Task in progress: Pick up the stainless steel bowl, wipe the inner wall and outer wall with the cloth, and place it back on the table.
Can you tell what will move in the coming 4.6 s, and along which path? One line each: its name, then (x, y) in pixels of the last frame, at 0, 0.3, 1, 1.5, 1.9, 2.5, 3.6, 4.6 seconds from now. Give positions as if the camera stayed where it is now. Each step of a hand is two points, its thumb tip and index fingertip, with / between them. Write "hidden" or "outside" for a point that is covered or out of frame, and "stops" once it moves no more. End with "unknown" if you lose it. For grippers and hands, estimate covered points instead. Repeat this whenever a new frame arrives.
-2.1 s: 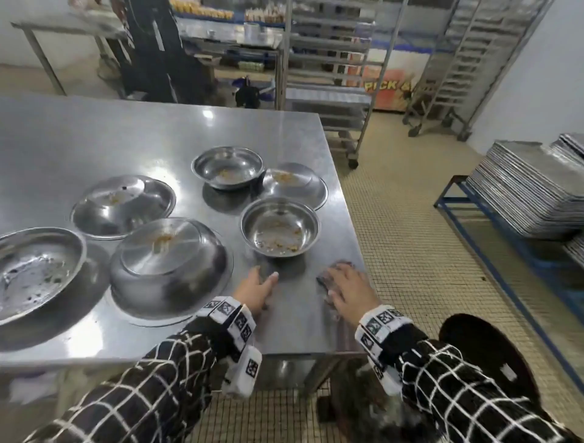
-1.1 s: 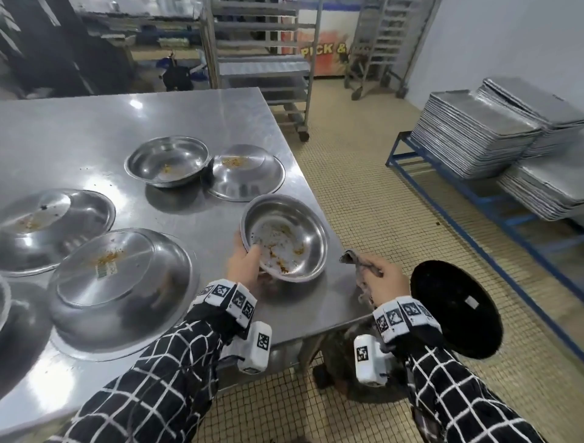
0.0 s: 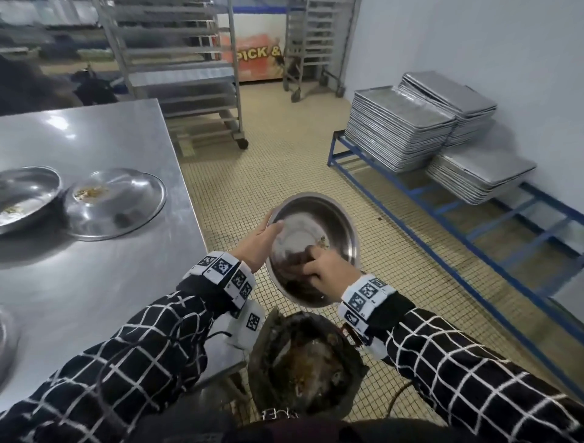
small stainless steel bowl: (311, 247) (317, 230) (330, 205) (320, 214) (315, 202) (310, 202) (305, 219) (282, 204)
small gray cloth: (306, 260) (328, 212) (323, 237) (325, 203) (295, 233) (304, 221) (342, 198) (334, 228)
left hand: (284, 217)/(288, 208) (297, 201)/(301, 189) (313, 190)/(321, 168) (311, 184)/(316, 174) (297, 180)/(305, 161) (289, 183)/(293, 166) (280, 190)/(278, 177) (254, 206)/(241, 192)
right hand: (308, 270)/(300, 267) (331, 211)/(327, 203) (319, 248)/(316, 241) (326, 210)/(322, 198) (296, 235)/(290, 227) (312, 228)/(305, 214) (325, 226)/(341, 199) (342, 223)/(333, 230)

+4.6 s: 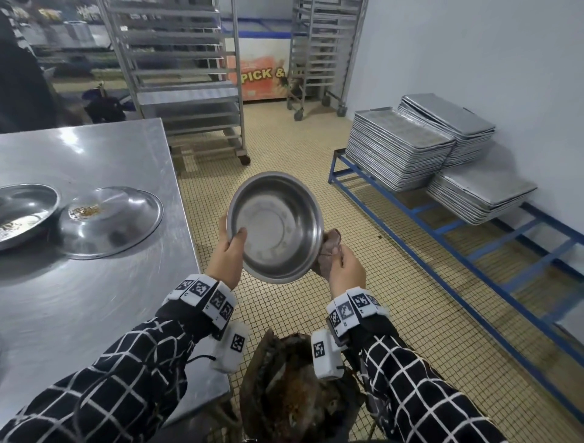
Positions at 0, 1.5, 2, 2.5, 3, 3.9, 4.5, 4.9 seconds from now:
small stainless steel bowl: (275, 227) (289, 246) (290, 261) (268, 229) (280, 232) (275, 255) (283, 228) (255, 223)
small gray cloth: (328, 252) (326, 225) (339, 240) (329, 254) (252, 262) (309, 236) (339, 236) (322, 252)
left hand: (245, 230)/(234, 215) (257, 220)/(267, 211) (265, 238)/(257, 230) (238, 234)/(230, 220) (245, 213)/(250, 201) (248, 229)/(256, 221) (255, 244)/(240, 212) (227, 233)/(213, 209)
right hand: (336, 248)/(327, 254) (314, 253)/(327, 226) (330, 242)/(328, 247) (335, 240)/(326, 250) (249, 291)/(244, 260) (299, 259)/(309, 228) (327, 237)/(326, 242) (326, 237)/(319, 239)

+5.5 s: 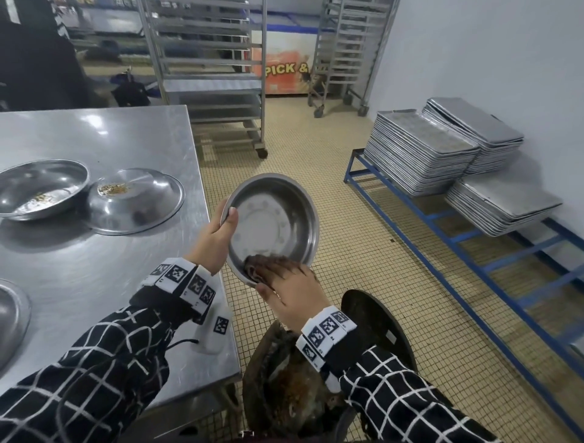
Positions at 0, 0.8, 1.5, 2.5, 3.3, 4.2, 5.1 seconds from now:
small stainless steel bowl: (270, 228) (288, 244) (289, 262) (296, 248) (298, 234) (318, 215) (290, 205)
small gray cloth: (266, 267) (325, 226) (334, 272) (345, 251) (343, 258) (369, 241) (321, 261)
left hand: (235, 207)/(241, 194) (257, 220)/(265, 214) (258, 228)/(267, 229) (258, 222)/(277, 232) (264, 229)/(282, 236) (296, 235)/(303, 248) (253, 203)/(249, 203)
right hand: (258, 282)/(252, 261) (322, 243)/(326, 222) (328, 266)/(329, 263) (344, 237)/(344, 239) (349, 241)/(350, 244) (370, 226)/(372, 226) (325, 252)/(322, 252)

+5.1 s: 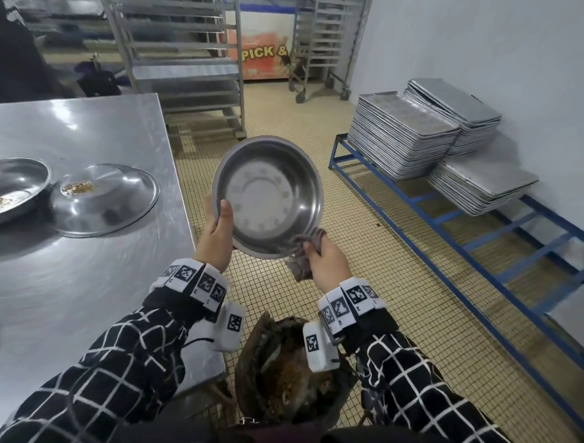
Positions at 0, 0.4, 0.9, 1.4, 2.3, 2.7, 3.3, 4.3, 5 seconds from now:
small stainless steel bowl: (267, 196) (279, 212) (272, 207) (277, 221) (283, 252) (284, 255) (283, 232) (269, 236) (276, 263)
small gray cloth: (304, 253) (289, 216) (261, 252) (298, 231) (319, 243) (338, 223) (322, 202) (290, 244) (328, 253)
left hand: (227, 197)/(225, 196) (244, 205)/(238, 185) (233, 200)/(226, 181) (244, 213)/(236, 192) (251, 223)/(257, 224) (249, 223)/(257, 238) (249, 210)/(262, 218) (233, 214)/(245, 226) (254, 233)/(260, 246)
right hand: (307, 243)/(304, 244) (287, 230)/(285, 206) (277, 262)/(259, 252) (296, 234)/(289, 221) (315, 242)/(309, 240) (339, 230)/(341, 221) (308, 230)/(321, 198) (283, 272)/(289, 239) (326, 254)/(330, 241)

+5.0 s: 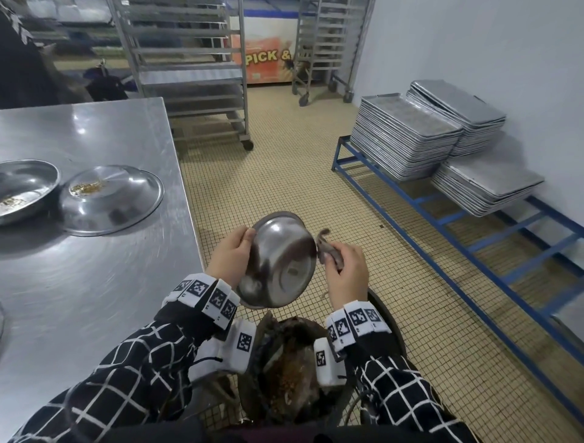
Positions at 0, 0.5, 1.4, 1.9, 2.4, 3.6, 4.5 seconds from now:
small stainless steel bowl: (276, 259) (273, 265) (284, 270) (289, 277) (280, 255) (295, 276) (271, 245)
small gray cloth: (328, 250) (312, 230) (315, 232) (317, 233) (329, 234) (328, 238) (309, 228)
left hand: (254, 230)/(261, 243) (254, 224)/(261, 231) (253, 232)/(257, 245) (265, 241)/(273, 250) (248, 222)/(261, 232) (269, 247)/(275, 244) (239, 216)/(252, 226)
right hand: (325, 251)/(329, 238) (313, 235)/(307, 235) (337, 247)/(324, 259) (318, 229)/(317, 231) (323, 241)/(320, 236) (320, 240)/(319, 243) (303, 232)/(310, 214)

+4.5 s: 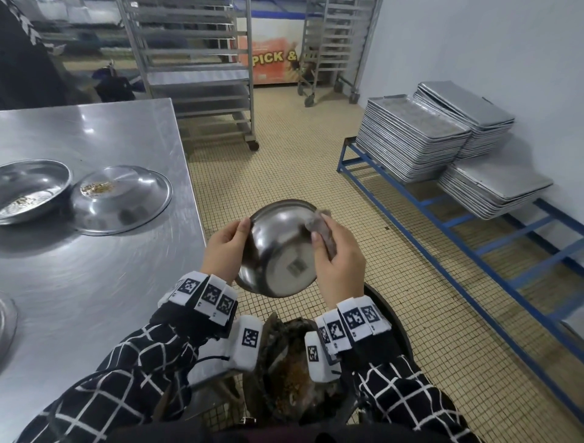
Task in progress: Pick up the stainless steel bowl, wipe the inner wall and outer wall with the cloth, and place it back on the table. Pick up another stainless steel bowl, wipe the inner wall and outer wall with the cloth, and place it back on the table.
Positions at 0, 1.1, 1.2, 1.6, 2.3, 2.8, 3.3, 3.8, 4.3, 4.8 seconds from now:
small stainless steel bowl: (281, 248) (296, 280) (292, 278) (295, 265) (293, 251) (251, 239) (120, 259) (89, 292) (85, 294) (98, 289)
small gray cloth: (319, 230) (320, 234) (314, 226) (337, 232) (338, 258) (299, 260) (175, 278) (137, 278) (132, 278) outside
left hand: (249, 218)/(262, 228) (277, 244)/(283, 255) (277, 243)/(284, 255) (268, 236)/(280, 247) (267, 224)/(277, 242) (218, 259)/(217, 236) (65, 306)/(48, 286) (35, 333)/(18, 324) (10, 334)/(3, 326) outside
right hand: (313, 235)/(320, 216) (315, 235)/(317, 236) (307, 233)/(314, 226) (338, 241)/(336, 234) (356, 236)/(328, 245) (284, 262)/(284, 245) (165, 268)/(166, 255) (122, 289)/(134, 267) (114, 291)/(134, 260) outside

